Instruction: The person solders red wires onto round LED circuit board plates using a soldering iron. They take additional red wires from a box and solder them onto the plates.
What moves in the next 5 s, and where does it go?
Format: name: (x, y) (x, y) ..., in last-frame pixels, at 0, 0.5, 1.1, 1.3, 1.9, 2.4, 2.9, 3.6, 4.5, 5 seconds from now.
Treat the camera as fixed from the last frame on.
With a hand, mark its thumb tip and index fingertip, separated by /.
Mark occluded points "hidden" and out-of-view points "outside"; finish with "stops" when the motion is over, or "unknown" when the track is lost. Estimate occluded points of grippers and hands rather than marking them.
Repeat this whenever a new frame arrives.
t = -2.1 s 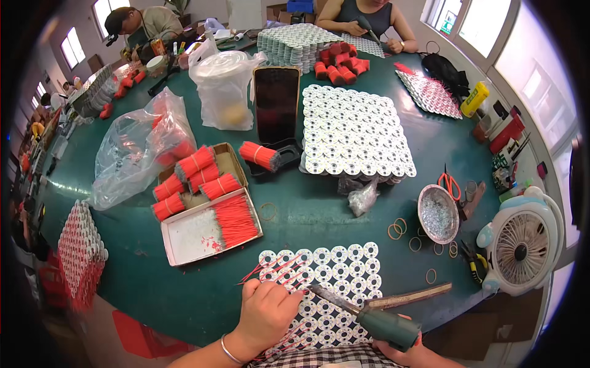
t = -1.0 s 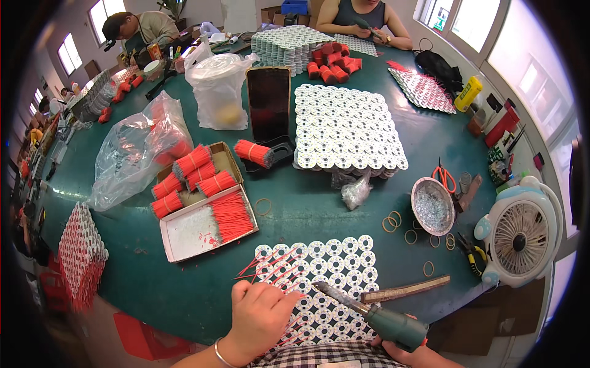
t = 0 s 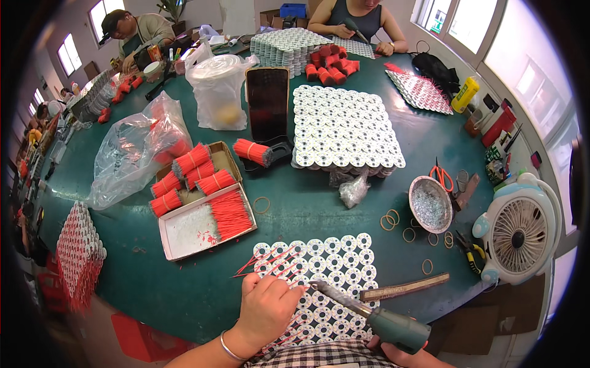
green soldering gun: (383, 321) (380, 331) (367, 332) (364, 332) (379, 334) (369, 335) (386, 333) (385, 342) (390, 342) (384, 344)
few red wires: (301, 288) (288, 305) (299, 299) (299, 299) (299, 304) (301, 304) (300, 303) (313, 315) (313, 314) (319, 315)
left hand: (295, 297)/(301, 293) (277, 309)/(283, 305) (287, 309)/(298, 303) (287, 308)/(297, 303) (292, 313)/(297, 310) (293, 314)/(298, 310) (295, 315)/(300, 309) (303, 323)/(312, 317) (305, 323)/(313, 318) (311, 325)/(316, 321)
right hand: (374, 341)/(378, 325) (372, 349)/(372, 335) (359, 352)/(362, 338) (360, 352)/(364, 339) (370, 352)/(369, 341) (363, 355)/(370, 339) (377, 355)/(382, 336) (380, 360)/(386, 340) (386, 359)/(382, 344) (383, 360)/(380, 346)

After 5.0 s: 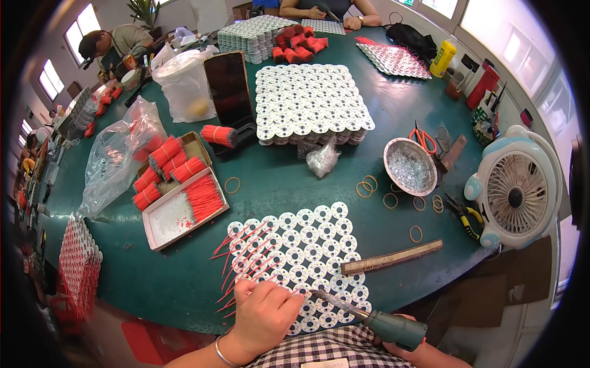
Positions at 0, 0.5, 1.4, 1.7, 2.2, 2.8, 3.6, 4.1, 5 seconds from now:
green soldering gun: (380, 323) (380, 321) (376, 320) (373, 318) (415, 276) (430, 227) (431, 226) (428, 225) (379, 228)
small bunch of red wires: hidden hidden hidden hidden hidden hidden (208, 188) (192, 196) (331, 273)
right hand: (380, 340)/(376, 325) (381, 337)/(377, 324) (378, 343)/(388, 316) (376, 341)/(386, 317) (412, 307)/(410, 285) (433, 253)/(425, 236) (431, 251)/(422, 233) (431, 251)/(421, 232) (395, 266)/(368, 232)

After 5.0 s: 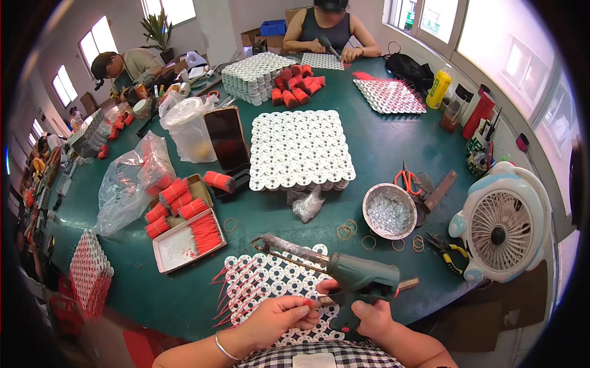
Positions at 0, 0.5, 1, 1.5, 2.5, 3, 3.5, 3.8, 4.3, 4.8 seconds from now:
green soldering gun: (345, 270) (312, 285) (389, 266) (365, 258) (338, 288) (335, 288) (361, 284) (345, 293) (340, 292) (351, 287)
small bunch of red wires: (309, 303) (304, 302) (267, 288) (272, 268) (274, 266) (275, 267) (278, 270) stops
left hand: (305, 309)/(316, 304) (305, 307)/(315, 302) (267, 289)/(266, 289) (259, 271)/(268, 263) (269, 272)/(271, 269) (270, 273)/(271, 269) (270, 277)/(273, 270) stops
right hand: (354, 303)/(337, 272) (323, 315)/(314, 293) (398, 298)/(385, 265) (371, 279)/(355, 274) (344, 305)/(339, 290) (340, 309)/(338, 290) (355, 312)/(354, 290) (347, 315)/(350, 288) (344, 315)/(346, 289) (348, 309)/(345, 292)

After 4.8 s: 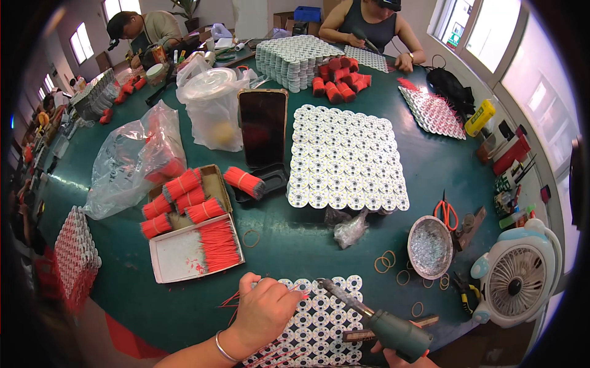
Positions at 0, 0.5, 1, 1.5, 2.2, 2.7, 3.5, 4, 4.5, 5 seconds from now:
green soldering gun: (383, 325) (370, 332) (364, 334) (382, 333) (369, 337) (389, 335) (370, 345) (365, 345) (378, 347) (375, 351)
small bunch of red wires: (302, 296) (298, 305) (298, 305) (301, 309) (303, 310) (294, 312) (299, 319) (298, 319) (296, 320) (305, 328)
left hand: (294, 303)/(299, 298) (288, 312)/(293, 307) (289, 311)/(294, 307) (291, 313)/(294, 311) (299, 315)/(294, 318) (283, 319)/(288, 316) (290, 328)/(296, 324) (291, 328)/(295, 324) (287, 330)/(291, 327) (297, 334)/(302, 331)
right hand: (377, 346)/(377, 330) (369, 354)/(375, 334) (364, 357)/(373, 330) (378, 352)/(379, 335) (368, 361)/(380, 332) (380, 353)/(384, 334) outside/(378, 342) outside/(377, 340) (372, 367)/(384, 344) outside/(384, 346)

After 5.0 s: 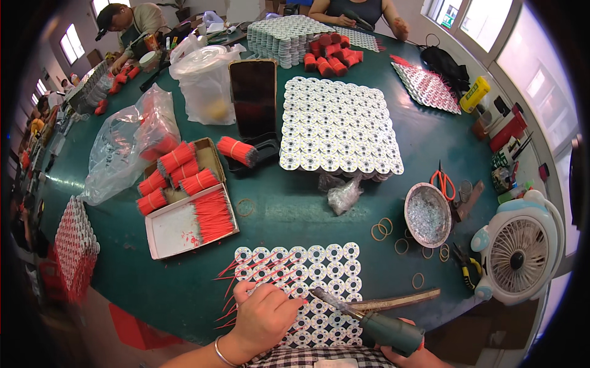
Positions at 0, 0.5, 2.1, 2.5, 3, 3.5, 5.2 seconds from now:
green soldering gun: (376, 327) (372, 325) (366, 331) (387, 326) (367, 334) (374, 336) (366, 341)
right hand: (374, 347)/(385, 321) (371, 348)/(382, 320) (370, 351)/(376, 332) (375, 350)/(377, 336) (362, 353)/(371, 336) (362, 353)/(370, 337) (360, 360)/(371, 342)

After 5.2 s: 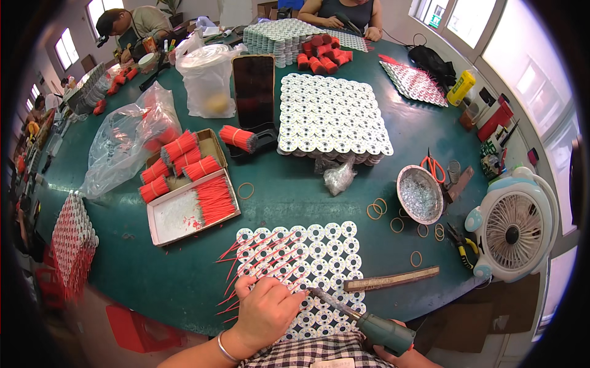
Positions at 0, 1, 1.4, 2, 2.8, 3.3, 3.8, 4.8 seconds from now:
green soldering gun: (371, 325) (386, 325) (379, 324) (372, 322) (380, 338) (374, 341) (370, 341) (377, 342)
small bunch of red wires: (303, 293) (297, 307) (305, 295) (304, 293) (303, 317) (301, 319) (300, 319) (305, 322)
left hand: (298, 303)/(302, 297) (283, 315)/(293, 312) (295, 306)/(304, 299) (295, 301)/(303, 295) (295, 326)/(301, 321) (295, 329)/(300, 324) (294, 329)/(299, 324) (301, 330)/(303, 328)
right hand: (366, 345)/(376, 325) (382, 345)/(380, 329) (375, 344)/(373, 329) (369, 343)/(378, 321) (381, 354)/(375, 333) (368, 357)/(376, 334) (369, 358)/(369, 340) (373, 356)/(382, 338)

